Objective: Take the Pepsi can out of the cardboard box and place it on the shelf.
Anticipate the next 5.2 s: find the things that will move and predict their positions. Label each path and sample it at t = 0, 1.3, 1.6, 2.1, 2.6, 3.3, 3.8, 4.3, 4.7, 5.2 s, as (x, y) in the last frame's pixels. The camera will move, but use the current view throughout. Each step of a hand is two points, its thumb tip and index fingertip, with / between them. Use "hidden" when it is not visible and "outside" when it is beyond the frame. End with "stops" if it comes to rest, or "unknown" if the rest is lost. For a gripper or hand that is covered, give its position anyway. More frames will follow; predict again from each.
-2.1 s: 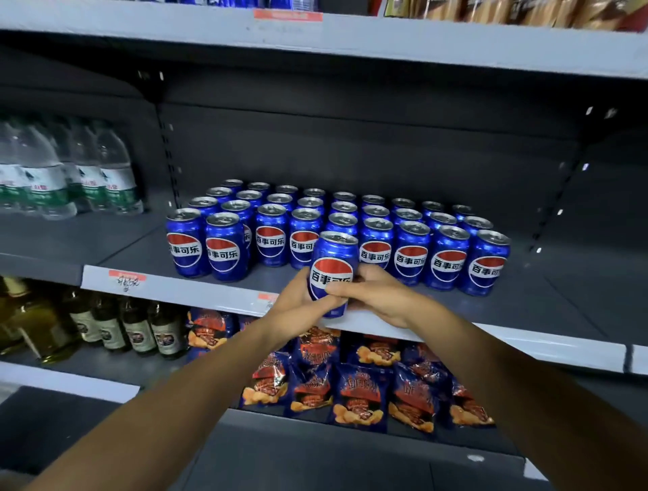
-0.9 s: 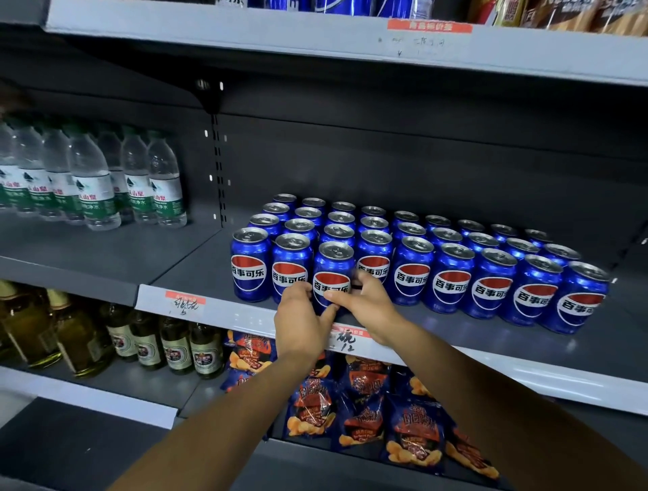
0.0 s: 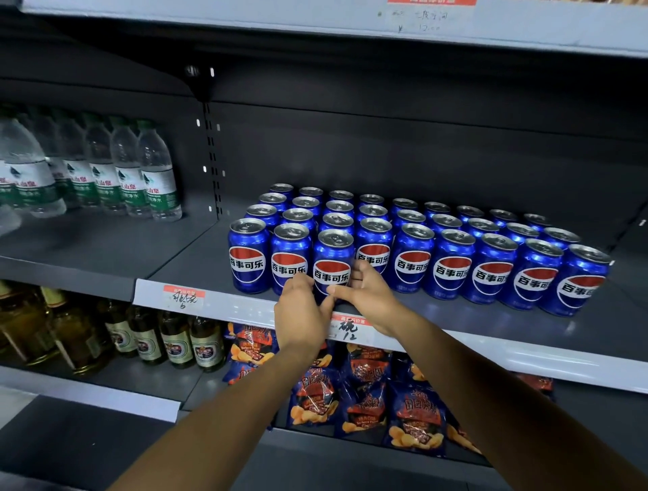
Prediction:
left hand: (330, 289)/(311, 283) (419, 358)/(421, 360) (483, 416)/(492, 419) outside outside outside outside outside outside outside
right hand: (326, 290)/(337, 264) (431, 334)/(428, 325) (515, 421)/(508, 414) outside outside outside outside outside outside outside

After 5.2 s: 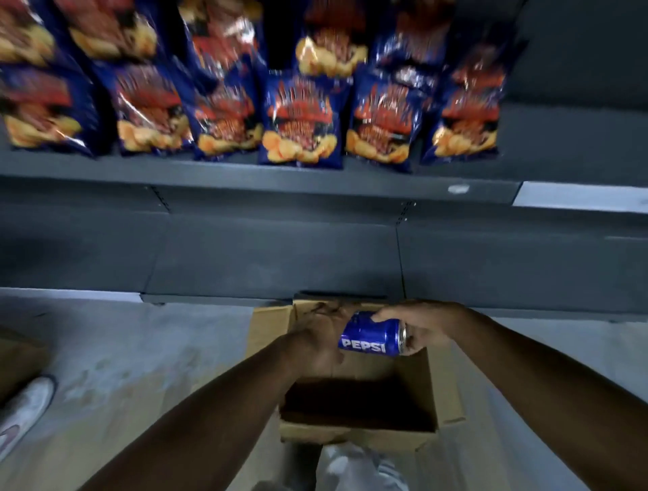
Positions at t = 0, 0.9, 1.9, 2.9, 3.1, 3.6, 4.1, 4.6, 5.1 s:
blue Pepsi can: (372, 335) outside outside outside outside outside outside outside outside
left hand: (344, 354)/(359, 298) outside unknown

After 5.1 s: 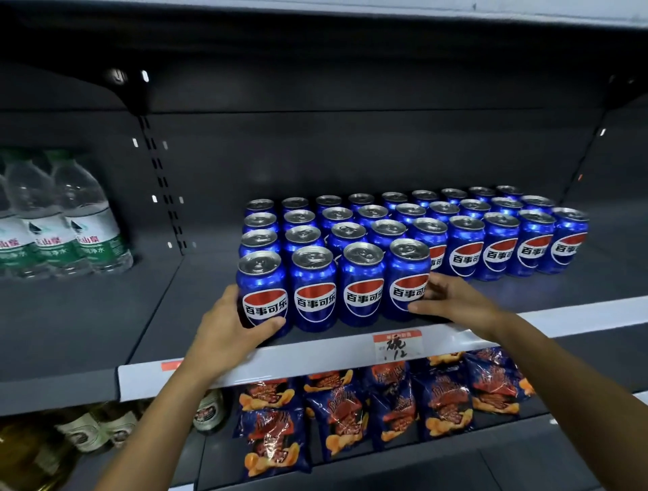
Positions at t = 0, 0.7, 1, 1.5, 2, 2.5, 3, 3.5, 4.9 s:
blue Pepsi can: (362, 284) (362, 284) (362, 284) (362, 284) (361, 290) (363, 289) (375, 277) stops
blue Pepsi can: (407, 279) (408, 279) (409, 280) (410, 278) (409, 278) (410, 278) (413, 282) (421, 283) (422, 283)
left hand: (283, 319)/(259, 283) (275, 252)/(252, 218) (339, 268)/(321, 251) (340, 262)/(330, 223) (381, 278)/(367, 247) (381, 276)/(371, 242) (434, 245)/(414, 212) (457, 241)/(438, 214) (460, 228)/(445, 202)
right hand: (408, 310)/(407, 296) (411, 303)/(424, 289) (408, 302)/(430, 297) (408, 303)/(427, 296) (406, 305)/(417, 290) (406, 304)/(407, 288) (403, 308)/(400, 282) (404, 306)/(403, 280) (403, 311)/(406, 273)

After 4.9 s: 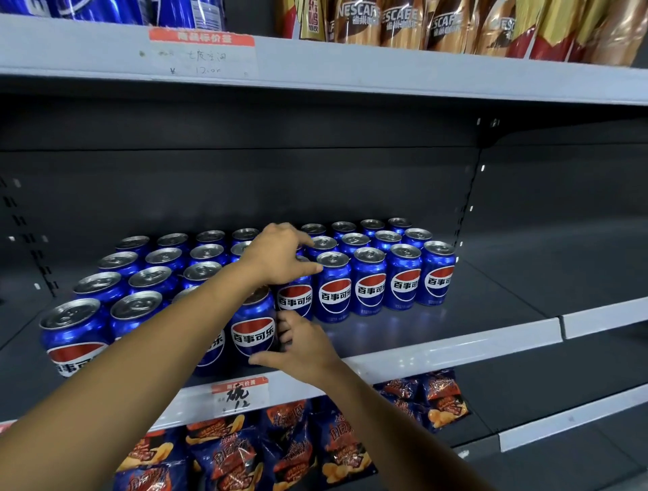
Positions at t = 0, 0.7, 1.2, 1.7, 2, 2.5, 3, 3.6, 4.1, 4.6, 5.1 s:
blue Pepsi can: (253, 328) (257, 333) (255, 311) stops
left hand: (319, 265)/(312, 239) (346, 270)/(342, 254) (382, 263)/(366, 241) (379, 267)/(371, 248) (378, 268)/(371, 249) (377, 269)/(371, 248) (375, 270)/(370, 244) (408, 258)/(410, 249) (410, 255)/(409, 241) (251, 248)/(256, 246) (218, 248)/(220, 246)
right hand: (248, 357)/(270, 312) (255, 352)/(270, 323) (398, 282)/(394, 271) (408, 267)/(393, 242) (408, 266)/(394, 241) (436, 252)/(422, 245) (436, 251)/(424, 245) (437, 251)/(424, 246) (447, 227)/(433, 225) (390, 229)/(380, 219) (277, 241)/(269, 230)

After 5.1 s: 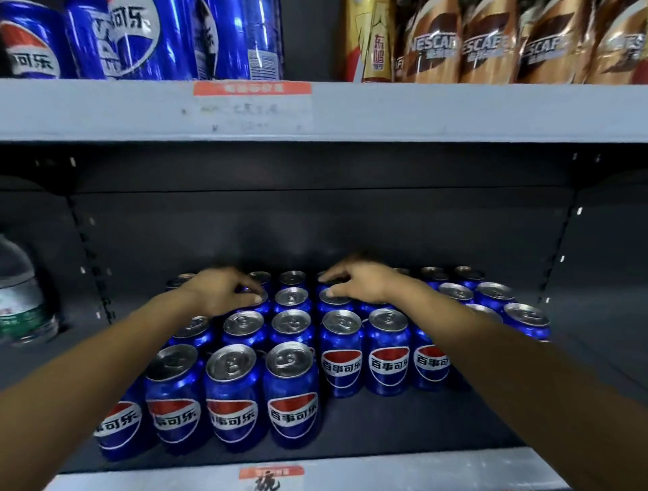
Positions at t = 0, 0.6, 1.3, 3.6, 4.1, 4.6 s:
left hand: (261, 295)/(264, 291) (262, 296)/(265, 293) (192, 279)/(193, 276) (132, 430)/(110, 380) (138, 426)/(103, 385) (162, 433)/(163, 353)
right hand: (324, 291)/(316, 277) (296, 299)/(289, 297) (296, 299)/(288, 297) (280, 431)/(312, 381) (280, 423)/(307, 378) (235, 421)/(237, 344)

